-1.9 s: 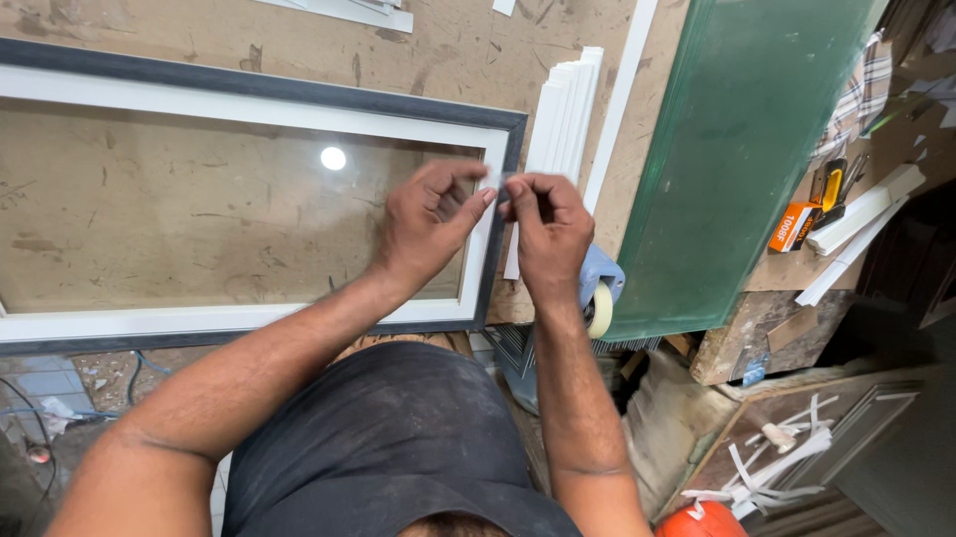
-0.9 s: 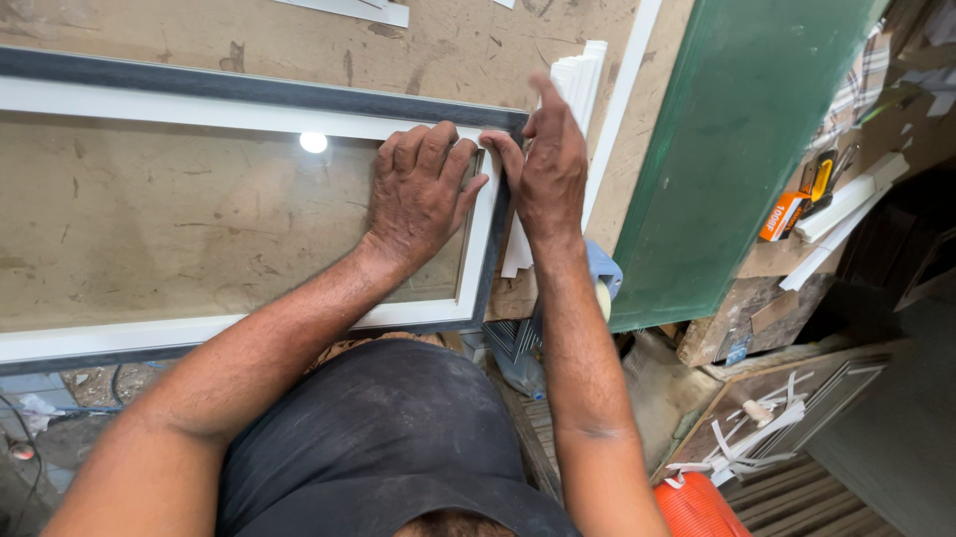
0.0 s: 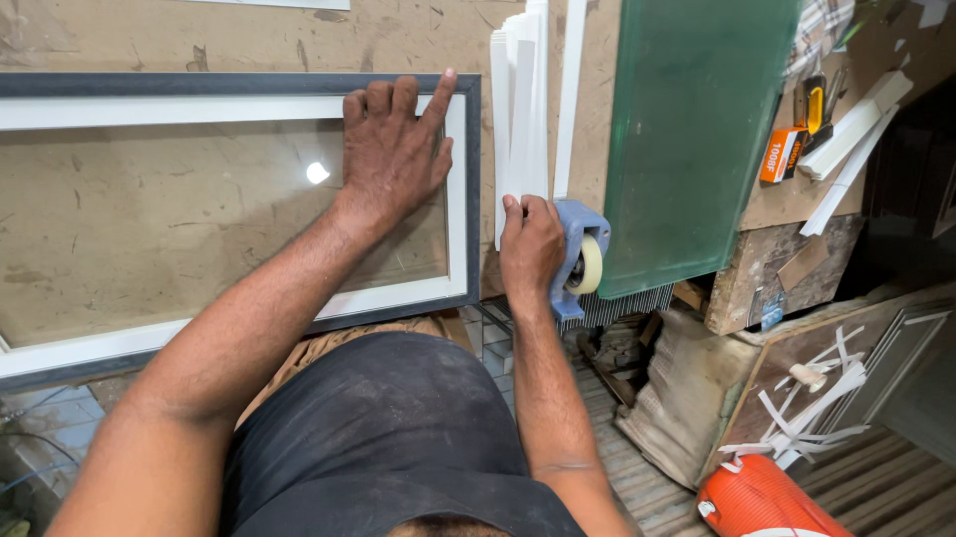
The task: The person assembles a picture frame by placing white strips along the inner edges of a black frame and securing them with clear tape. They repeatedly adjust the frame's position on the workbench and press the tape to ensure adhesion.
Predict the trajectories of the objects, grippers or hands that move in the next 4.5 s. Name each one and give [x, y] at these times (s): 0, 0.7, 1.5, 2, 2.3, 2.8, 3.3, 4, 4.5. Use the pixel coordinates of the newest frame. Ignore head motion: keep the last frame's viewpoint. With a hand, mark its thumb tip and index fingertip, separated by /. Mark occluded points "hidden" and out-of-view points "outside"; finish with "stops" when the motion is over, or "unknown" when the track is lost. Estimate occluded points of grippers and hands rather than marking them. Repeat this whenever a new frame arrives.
short white strip: [521, 131] [448, 282] [136, 338] outside outside outside outside outside outside
left hand: [439, 145]/[445, 73] [449, 310]/[447, 287] [128, 360]/[111, 330] outside outside outside outside outside outside
right hand: [509, 199]/[517, 209] [590, 325]/[594, 317] [555, 322]/[554, 319] [483, 351]/[491, 360] [293, 391]/[314, 392] [174, 433]/[197, 430] outside outside outside

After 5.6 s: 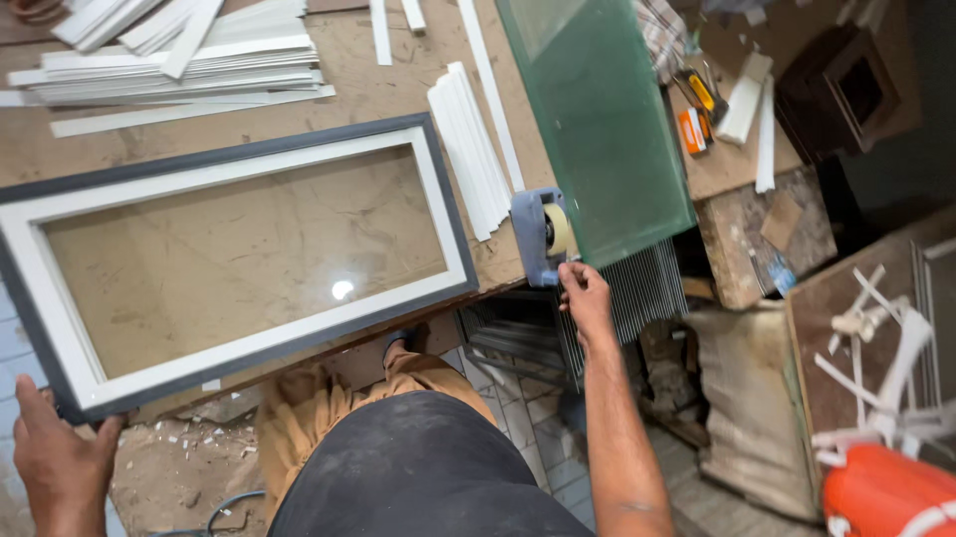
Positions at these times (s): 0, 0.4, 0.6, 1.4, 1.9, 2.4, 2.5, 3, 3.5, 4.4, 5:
piece of clear tape: hidden hidden hidden hidden [78, 287] outside outside outside outside hidden hidden
left hand: [122, 420]/[21, 385] [146, 414]/[7, 414] [148, 426]/outside [197, 355]/[168, 332] [99, 303]/[100, 303] [6, 277]/[5, 267] [21, 278]/outside [98, 276]/[3, 251] [99, 277]/[9, 249] [106, 272]/[11, 244] [156, 277]/[42, 249]
right hand: [564, 268]/[563, 269] [571, 265]/[563, 266] [556, 271]/[555, 271] [432, 300]/[437, 300] [94, 345]/[41, 281] outside/[17, 247] outside outside outside [20, 253]/[14, 215] [344, 292]/[363, 266]

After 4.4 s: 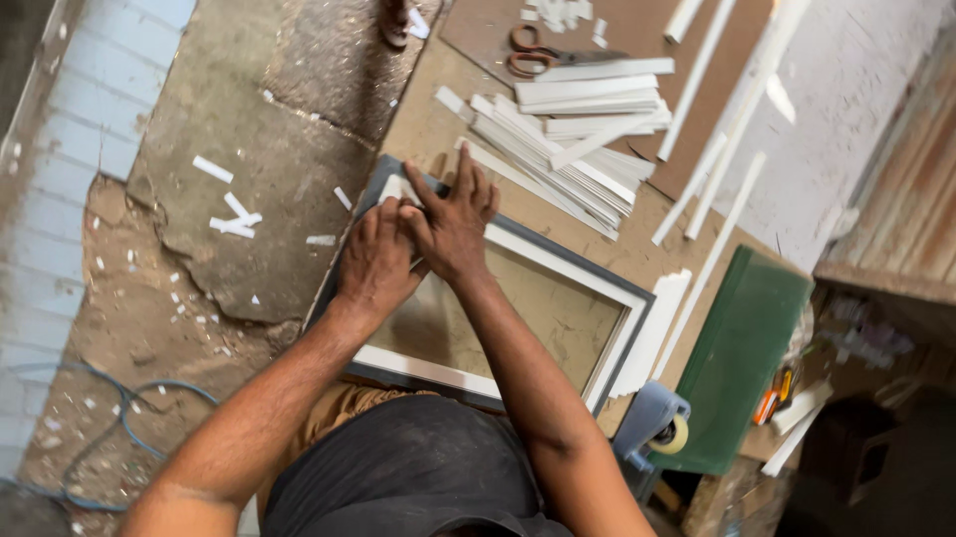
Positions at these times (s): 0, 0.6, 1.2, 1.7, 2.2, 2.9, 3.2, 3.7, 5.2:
black rectangular picture frame: hidden hidden hidden [556, 436] [544, 423] [642, 533] [511, 340] [491, 259] [468, 249]
right hand: [402, 207]/[411, 168] [578, 411]/[588, 391] [556, 461]/[574, 461] [546, 453]/[556, 446] [547, 444]/[546, 441] outside [702, 427]/[698, 412] [630, 358]/[653, 353] [677, 445]/[663, 440]

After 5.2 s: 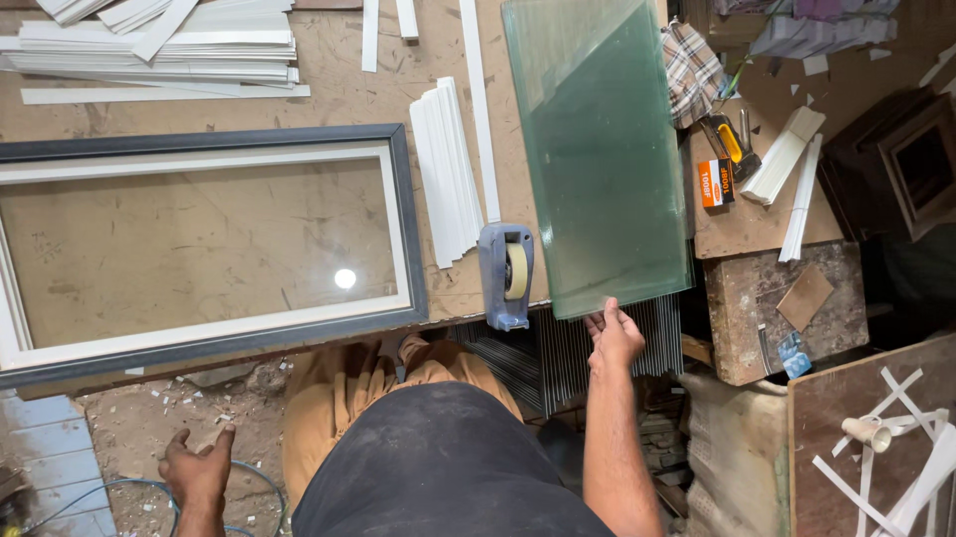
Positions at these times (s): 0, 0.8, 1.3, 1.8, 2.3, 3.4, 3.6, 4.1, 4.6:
black rectangular picture frame: [202, 251] [202, 251] [202, 251] [202, 251] [202, 251] [189, 239] [178, 239] [189, 253] [164, 258]
clear glass pane: [600, 149] [781, 187] [204, 268] [171, 258] [171, 254] [171, 239] [161, 239] [183, 253] [164, 258]
left hand: [228, 425]/[179, 432] [162, 333]/[164, 313] outside outside outside outside outside outside outside
right hand: [615, 302]/[607, 305] [757, 368]/[752, 360] [448, 291]/[461, 266] [365, 267]/[376, 241] [369, 269]/[378, 243] [354, 271]/[362, 236] [367, 283]/[390, 253] [394, 304]/[412, 288] [404, 251]/[422, 247]

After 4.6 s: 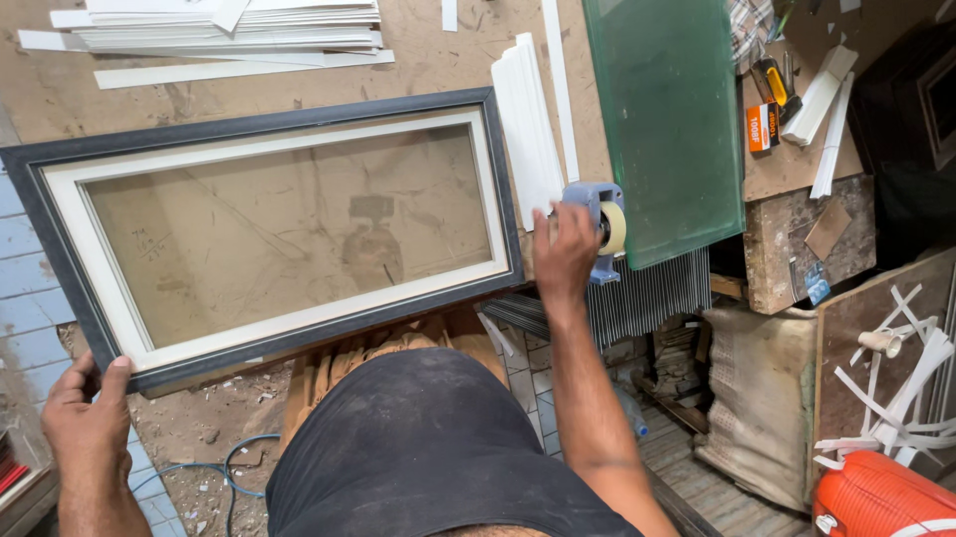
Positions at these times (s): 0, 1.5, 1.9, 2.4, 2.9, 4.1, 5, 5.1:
long white strip: [557, 67] [319, 302] [328, 311] [320, 313] [324, 313] stops
long white strip: hidden [549, 52] [549, 52] [549, 52] [549, 52] [448, 65] [273, 149] [274, 146]
left hand: [123, 367]/[102, 354] [160, 358]/[142, 339] [155, 373]/[134, 361] [151, 383]/[127, 364] [136, 377]/[118, 367] [401, 267]/[384, 226] [64, 181]/[16, 161] [59, 176]/[16, 167]
right hand: [538, 212]/[551, 208] [488, 262]/[498, 252] [504, 264]/[518, 252] [500, 267]/[516, 253] [513, 260]/[530, 251] [472, 194]/[466, 180] [461, 101]/[492, 104] [462, 100]/[493, 107]

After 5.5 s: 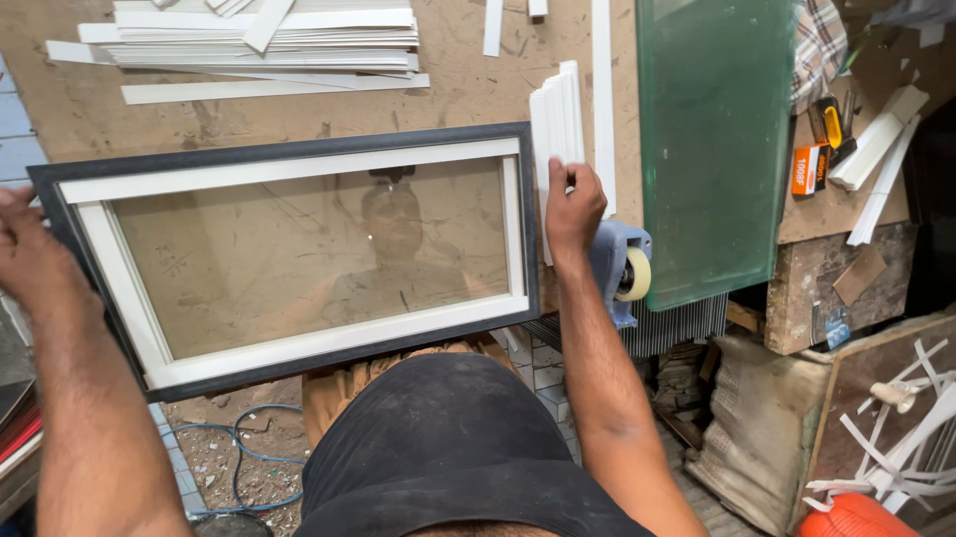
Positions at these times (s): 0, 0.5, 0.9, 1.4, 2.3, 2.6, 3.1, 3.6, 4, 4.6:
short white strip: hidden [566, 159] [569, 194] [520, 236] stops
piece of clear tape: hidden hidden hidden hidden hidden [626, 334] [627, 341] [536, 346] [526, 328] [523, 323]
left hand: [15, 209]/[45, 204] [60, 329]/[74, 316] [379, 269]/[366, 256] [512, 282]/[510, 249] [509, 283]/[511, 248] [510, 282]/[511, 249] [501, 292]/[510, 248] [500, 327]/[512, 253] stops
right hand: [549, 165]/[555, 180] [545, 238]/[556, 245] [559, 258]/[563, 256] [521, 293]/[539, 287] [627, 325]/[620, 324] [636, 335]/[627, 336] [629, 340]/[629, 337] [548, 343]/[549, 324] [528, 326]/[543, 311] [520, 327]/[546, 320]

